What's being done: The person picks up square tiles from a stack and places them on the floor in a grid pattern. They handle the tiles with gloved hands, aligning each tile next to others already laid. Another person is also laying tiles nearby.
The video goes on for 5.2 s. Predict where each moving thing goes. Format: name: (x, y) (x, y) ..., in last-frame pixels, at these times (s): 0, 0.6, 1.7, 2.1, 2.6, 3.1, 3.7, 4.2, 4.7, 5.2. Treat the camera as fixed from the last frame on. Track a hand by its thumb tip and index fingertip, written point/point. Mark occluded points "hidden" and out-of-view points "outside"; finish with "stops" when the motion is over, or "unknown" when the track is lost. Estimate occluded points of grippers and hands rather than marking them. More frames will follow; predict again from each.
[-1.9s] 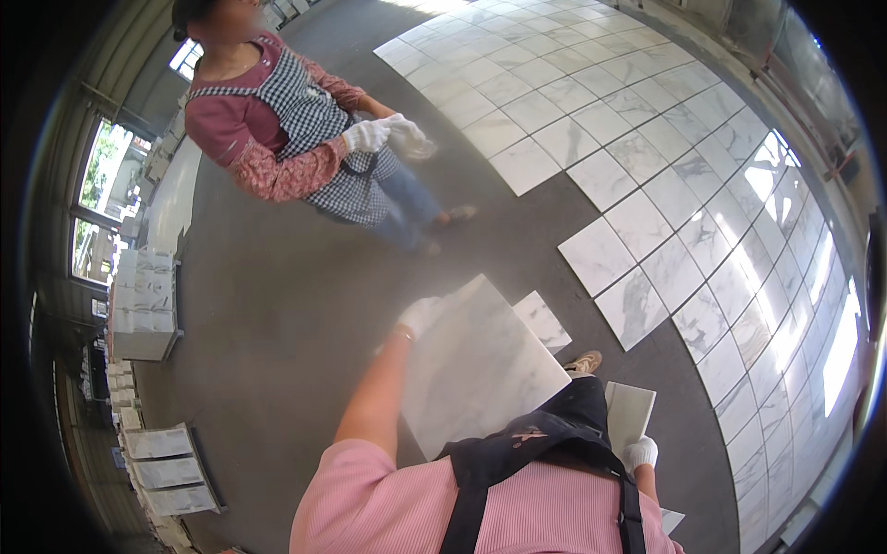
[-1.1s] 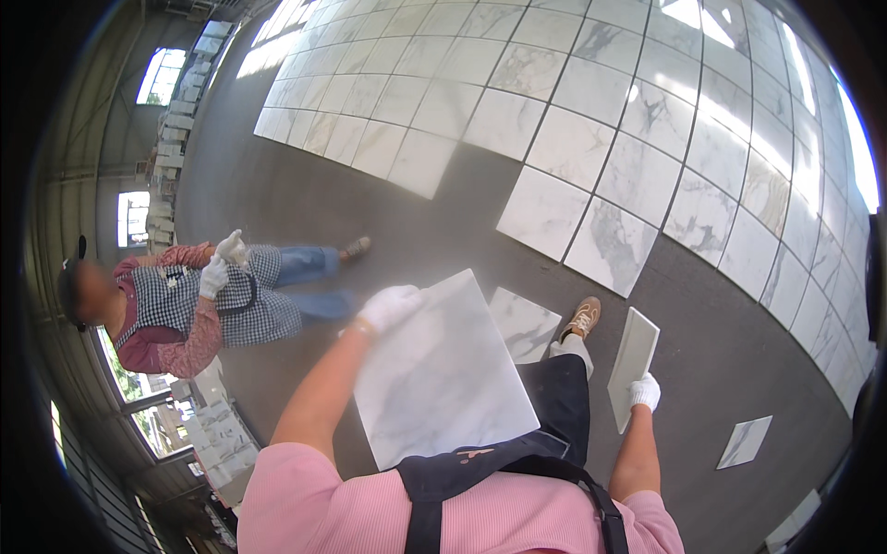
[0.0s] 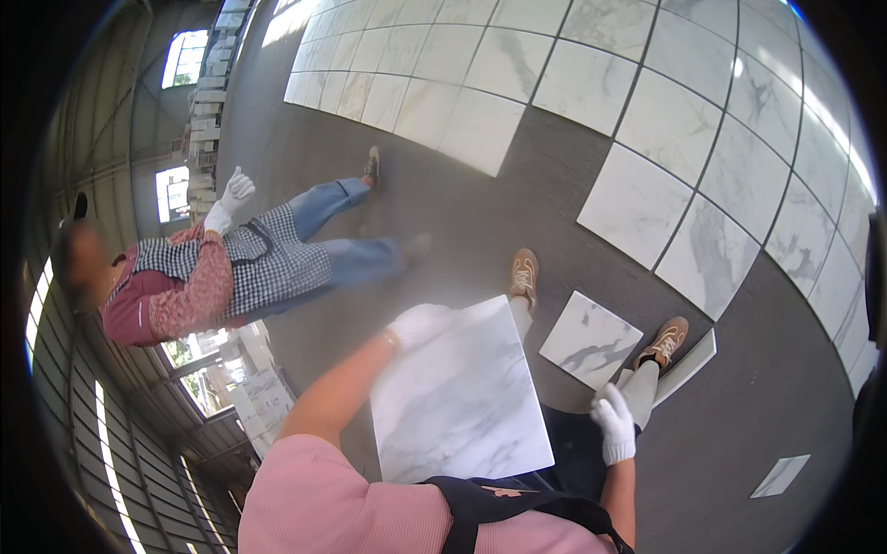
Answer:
white marble tile with a broad mottled grey band: (457, 395) (473, 322) (522, 212) (535, 173) (545, 165) (554, 171) stops
left hand: (454, 318)/(447, 325) (430, 251)/(436, 267) (493, 250)/(500, 244) (506, 207)/(506, 192) (518, 191)/(515, 176) (528, 197)/(529, 205) (530, 200)/(530, 208) (533, 199)/(533, 209) (532, 201)/(524, 215) (529, 199)/(525, 213)
right hand: (612, 404)/(617, 390) (505, 377)/(509, 348) (547, 248)/(551, 230) (565, 207)/(566, 196) (572, 195)/(575, 187) (580, 210)/(592, 213) (582, 209)/(591, 215) (587, 211)/(594, 216) (585, 212)/(593, 216) (596, 210)/(606, 216)

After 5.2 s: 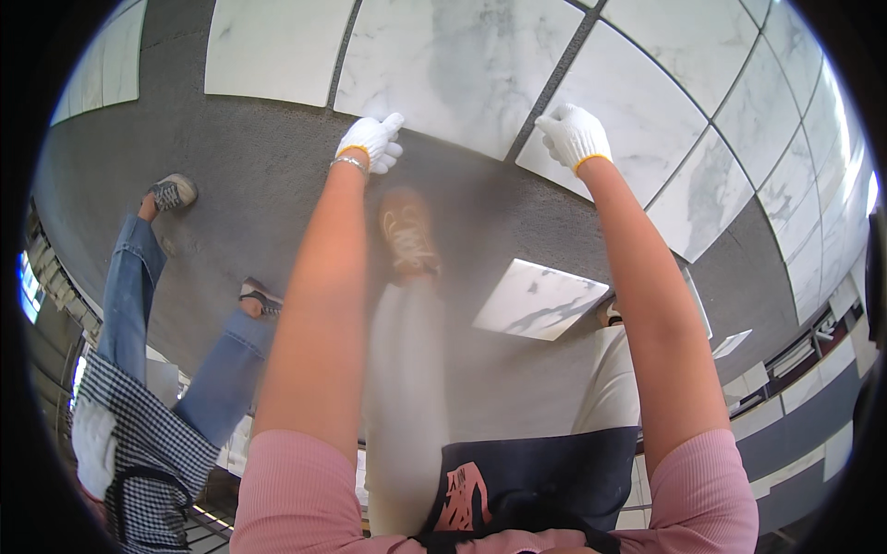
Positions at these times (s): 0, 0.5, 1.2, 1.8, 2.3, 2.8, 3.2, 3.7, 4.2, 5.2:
white marble tile with a broad mottled grey band: (455, 66) (457, 71) (454, 56) (460, 60) (454, 47) stops
white marble tile with a faint brown streak: (697, 305) (697, 305) (697, 305) (697, 305) (697, 305) (671, 325) (691, 349) (679, 473) (618, 458) (547, 490)
left hand: (401, 116)/(395, 137) (420, 116)/(418, 131) (424, 120)/(421, 133) (422, 121)/(418, 135) (479, 252)/(473, 251) (540, 342)/(528, 330) (531, 379)/(528, 370) (541, 376)/(533, 334) (490, 460)/(495, 421) (418, 522)/(434, 485)
right hand: (540, 126)/(552, 131) (533, 182)/(542, 172) (500, 159)/(504, 141) (504, 163)/(506, 141) (674, 350)/(703, 340) (645, 353)/(652, 345) (685, 375)/(688, 358) (681, 499)/(686, 481) (682, 467)/(681, 449) (636, 509)/(629, 474)

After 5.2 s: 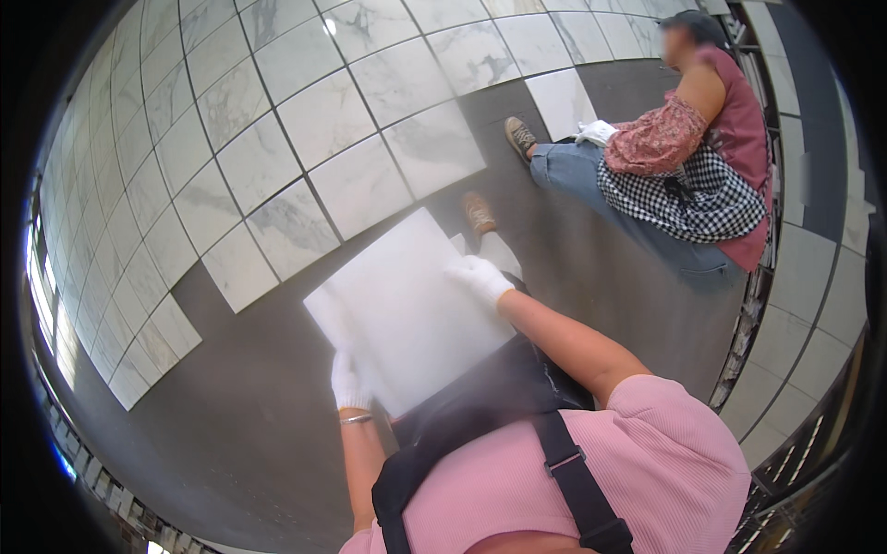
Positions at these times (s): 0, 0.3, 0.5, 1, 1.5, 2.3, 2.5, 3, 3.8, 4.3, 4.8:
white marble tile with a faint brown streak: (409, 312) (400, 313) (399, 315) (398, 322) (390, 333) (371, 318) (372, 312) (424, 295) (494, 372) (530, 372) (618, 311)
left hand: (341, 346)/(352, 337) (334, 356)/(345, 346) (335, 359)/(345, 348) (334, 376)/(342, 363) (334, 392)/(343, 380) (307, 365)/(315, 350) (305, 352)/(311, 338) (361, 340)/(360, 329) (463, 432)/(460, 420) (493, 434)/(497, 427) (594, 338)/(587, 328)
right hand: (446, 274)/(451, 270) (437, 280)/(445, 272) (438, 281)/(444, 273) (432, 291)/(441, 280) (421, 305)/(432, 288) (423, 290)/(433, 279) (434, 285)/(440, 277) (492, 256)/(485, 254) (537, 337)/(531, 330) (583, 351)/(574, 340) (664, 300)/(653, 295)

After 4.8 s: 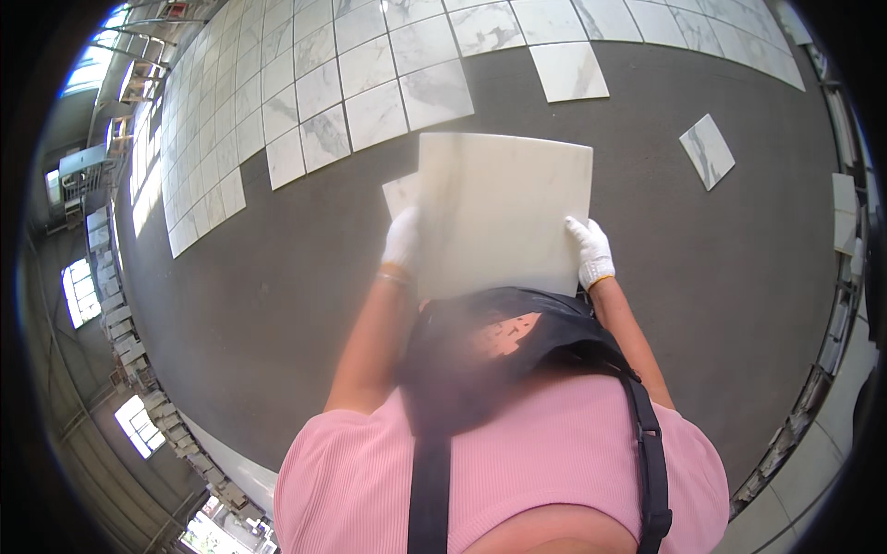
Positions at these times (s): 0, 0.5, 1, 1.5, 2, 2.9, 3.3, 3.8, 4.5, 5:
white marble tile with a faint brown streak: (502, 219) (586, 201) (635, 178) (655, 138) (706, 138) (763, 99) (768, 73) (761, 74) (730, 83) (712, 82)
left hand: (415, 200)/(430, 203) (509, 157)/(521, 176) (583, 130)/(580, 141) (613, 103)/(607, 102) (669, 100)/(663, 96) (733, 79)/(728, 78) (742, 58)/(741, 59) (736, 59)/(731, 70) (715, 75)/(707, 82) (696, 78)/(688, 82)
right hand: (569, 221)/(565, 221) (643, 223)/(634, 222) (676, 224)/(673, 225) (694, 191)/(689, 198) (728, 190)/(719, 197) (787, 142)/(780, 146) (793, 117)/(788, 124) (779, 90)/(774, 92) (743, 92)/(744, 97) (726, 87)/(726, 89)

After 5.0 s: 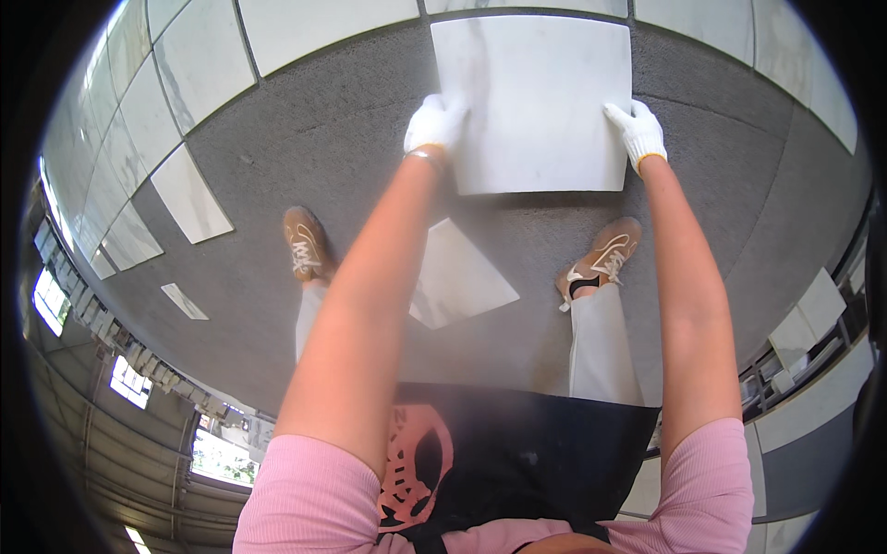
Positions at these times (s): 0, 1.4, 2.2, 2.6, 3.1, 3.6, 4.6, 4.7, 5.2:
left hand: (463, 102)/(443, 107) (471, 139)/(434, 106) (469, 163)/(442, 131) (468, 162)/(443, 133) (451, 205)/(433, 177) (459, 388)/(457, 365) (329, 408)/(336, 354) (310, 423)/(312, 360) (370, 490)/(361, 442)
right hand: (606, 107)/(619, 103) (613, 110)/(635, 108) (596, 169)/(629, 139) (595, 170)/(629, 139) (589, 203)/(625, 165) (509, 331)/(535, 295) (518, 382)/(549, 330) (528, 373)/(560, 318) (680, 323)/(696, 253)

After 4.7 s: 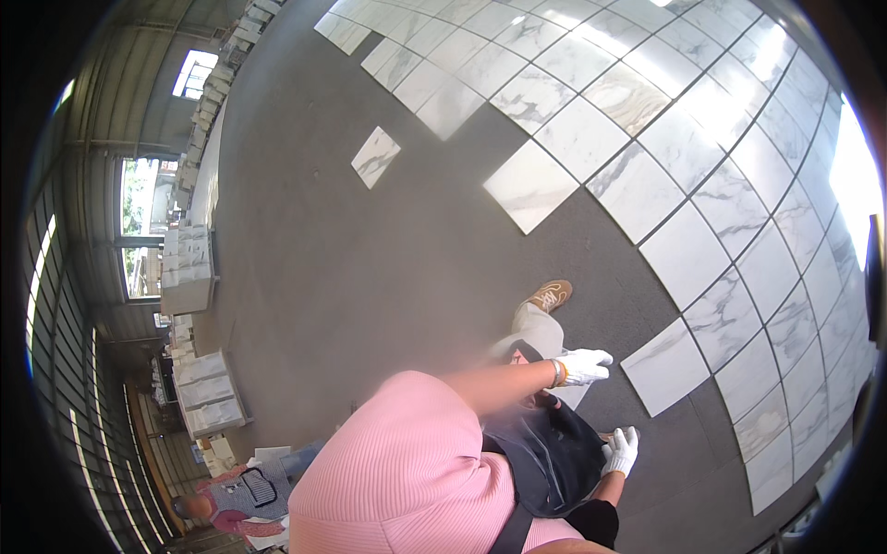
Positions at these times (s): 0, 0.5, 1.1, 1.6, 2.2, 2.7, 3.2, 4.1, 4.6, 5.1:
white marble tile with bold dark grey veins: (570, 388) (570, 388) (570, 388) (561, 384) (557, 391) (560, 413) (577, 456) (391, 488) (291, 466) (267, 422)
left hand: (605, 374)/(608, 359) (572, 416)/(573, 398) (514, 361)/(502, 355) (536, 384)/(519, 370) (527, 383)/(522, 379) (528, 388)/(526, 389) (536, 431)/(535, 425) (361, 484)/(379, 474) (298, 482)/(313, 472) (278, 461)/(290, 452)
right hand: (620, 430)/(632, 426) (669, 447)/(678, 438) (586, 408)/(598, 407) (573, 405)/(594, 407) (589, 402)/(587, 408) (599, 433)/(595, 434) (613, 482)/(610, 478) (423, 540)/(433, 536) (283, 474)/(299, 465) (259, 412)/(276, 406)

